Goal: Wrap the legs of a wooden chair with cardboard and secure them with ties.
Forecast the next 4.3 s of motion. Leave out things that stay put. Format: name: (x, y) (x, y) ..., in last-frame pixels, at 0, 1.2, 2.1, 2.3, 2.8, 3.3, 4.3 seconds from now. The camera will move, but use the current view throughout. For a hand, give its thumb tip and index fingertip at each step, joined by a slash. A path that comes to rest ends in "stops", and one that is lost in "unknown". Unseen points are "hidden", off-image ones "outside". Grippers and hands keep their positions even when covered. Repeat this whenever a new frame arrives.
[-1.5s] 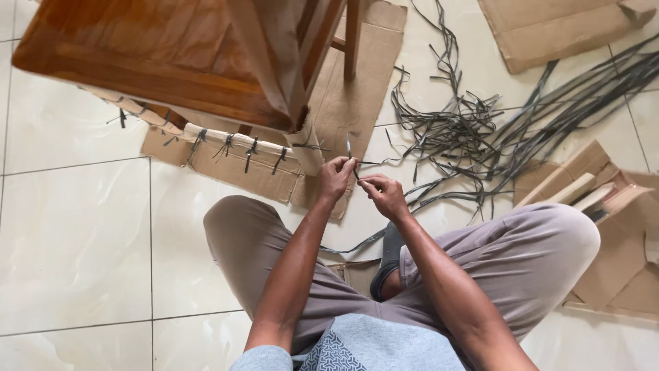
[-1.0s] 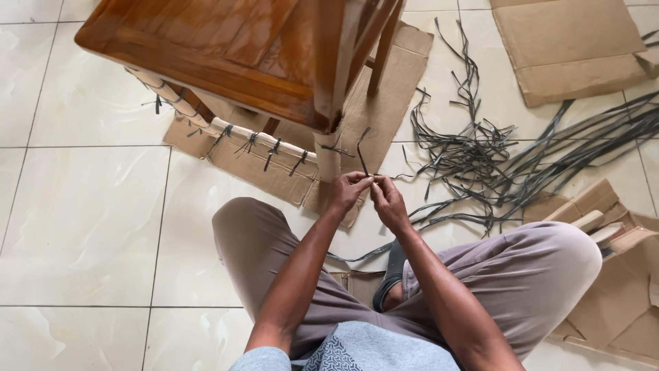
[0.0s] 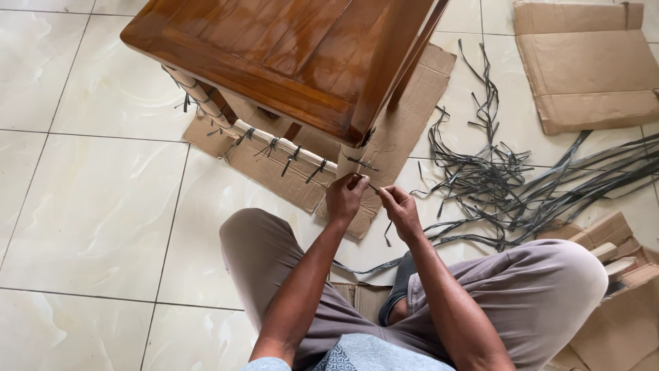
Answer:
black plastic tie strip: (374, 188) (367, 154) (364, 154) (364, 153) (362, 155) (365, 159) (358, 179)
left hand: (368, 180)/(365, 185) (342, 146)/(341, 142) (337, 157)/(338, 153) (340, 151)/(340, 145) (336, 155)/(339, 148) (335, 164)/(331, 164) (357, 182)/(354, 181)
right hand: (381, 190)/(378, 193) (365, 152)/(365, 156) (363, 150)/(365, 154) (363, 148)/(364, 153) (362, 145)/(366, 153) (371, 152)/(371, 157) (358, 185)/(356, 187)

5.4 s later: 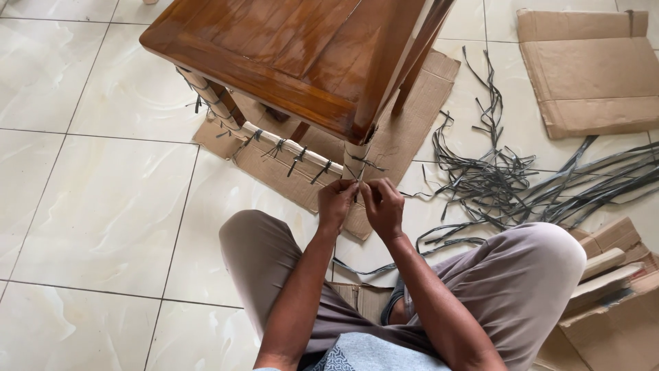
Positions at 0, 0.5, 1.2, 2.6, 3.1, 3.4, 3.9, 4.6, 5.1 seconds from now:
left hand: (361, 185)/(359, 182) (357, 191)/(358, 187) (352, 194)/(356, 189) (350, 176)/(348, 178) (351, 180)/(347, 178) (350, 188)/(349, 175) (353, 183)/(350, 184) (346, 179)/(348, 179) (347, 182)/(353, 176)
right hand: (364, 183)/(364, 187) (358, 179)/(360, 181) (356, 182)/(358, 178) (356, 181)/(357, 178) (355, 180)/(355, 178) (354, 180)/(353, 177) (357, 184)/(353, 178) (365, 179)/(365, 176) (368, 173)/(371, 173)

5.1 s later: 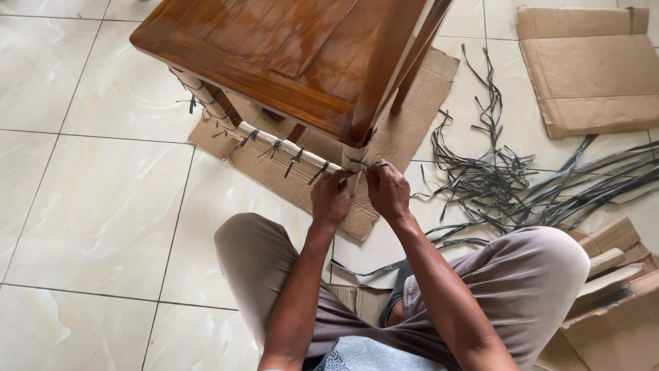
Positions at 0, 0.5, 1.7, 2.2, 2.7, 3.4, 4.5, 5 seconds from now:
left hand: (347, 182)/(353, 176) (346, 185)/(353, 177) (350, 186)/(351, 184) (351, 175)/(348, 176) (338, 169)/(352, 176) (352, 175)/(348, 175) stops
right hand: (367, 172)/(371, 173) (366, 173)/(371, 172) (354, 182)/(353, 176) (353, 180)/(353, 177) (354, 177)/(355, 175) (354, 182)/(353, 180) (358, 181)/(357, 179) (358, 177)/(359, 175)

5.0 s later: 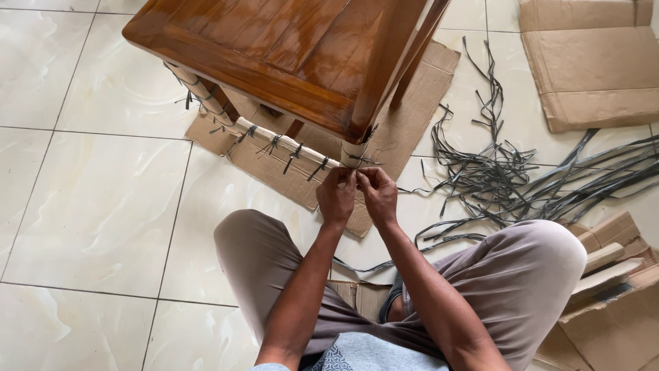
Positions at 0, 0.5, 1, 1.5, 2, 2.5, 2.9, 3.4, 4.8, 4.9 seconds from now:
left hand: (355, 173)/(353, 174) (353, 173)/(351, 173) (353, 172)/(352, 176) (342, 176)/(355, 176) (346, 175)/(352, 175) (353, 172)/(352, 174) (354, 174)/(351, 173) (354, 176)/(352, 170) (351, 180)/(355, 174) (349, 182)/(354, 174)

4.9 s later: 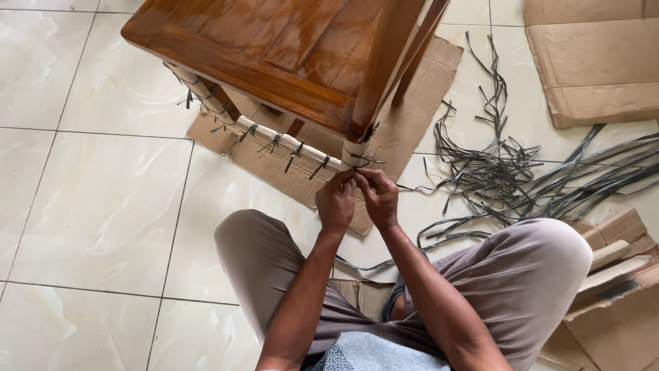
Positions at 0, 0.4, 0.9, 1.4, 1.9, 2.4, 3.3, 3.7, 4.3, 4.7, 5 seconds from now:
left hand: (350, 181)/(355, 172) (346, 185)/(354, 171) (351, 179)/(352, 171) (349, 175)/(351, 171) (346, 173)/(351, 171) (347, 172)/(350, 171) (345, 170)/(346, 168) (348, 173)/(347, 171) (354, 169)/(351, 170) (353, 167)/(350, 170) (360, 172)/(351, 170)
right hand: (356, 177)/(357, 171) (356, 172)/(357, 169) (357, 172)/(355, 170) (355, 175)/(356, 172) (358, 175)/(355, 171) (356, 174)/(355, 169) (361, 176)/(361, 177) (367, 176)/(366, 177) stops

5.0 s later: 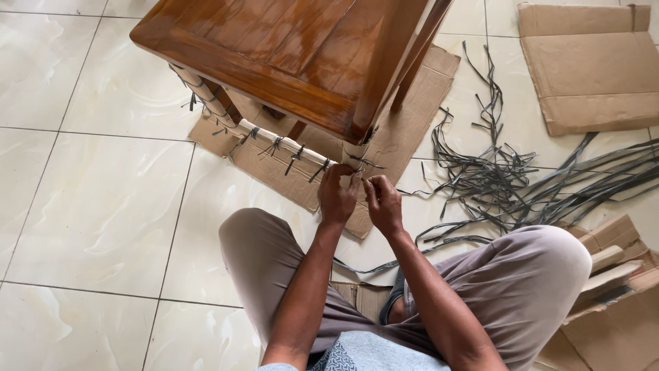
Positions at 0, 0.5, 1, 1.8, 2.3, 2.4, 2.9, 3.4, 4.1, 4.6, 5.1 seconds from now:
black plastic tie strip: (423, 171) (423, 171) (423, 171) (455, 206) (447, 209) (438, 206) (385, 188) (387, 209) (396, 182) (377, 160) (374, 165)
left hand: (361, 174)/(352, 173) (363, 170)/(352, 178) (387, 189)/(382, 194) (414, 233)/(410, 229) (405, 229)/(404, 223) (401, 219)/(403, 215) (384, 194)/(388, 191) (379, 217)/(382, 220) (346, 178)/(347, 181) (338, 166)/(351, 145) (339, 172)/(338, 172)
right hand: (367, 182)/(367, 184) (371, 186)/(370, 188) (389, 196)/(388, 195) (439, 221)/(445, 209) (437, 222)/(440, 211) (428, 217)/(431, 206) (388, 216)/(383, 208) (408, 192)/(395, 191) (395, 181)/(399, 180) (373, 161)/(373, 160) (372, 166)/(368, 165)

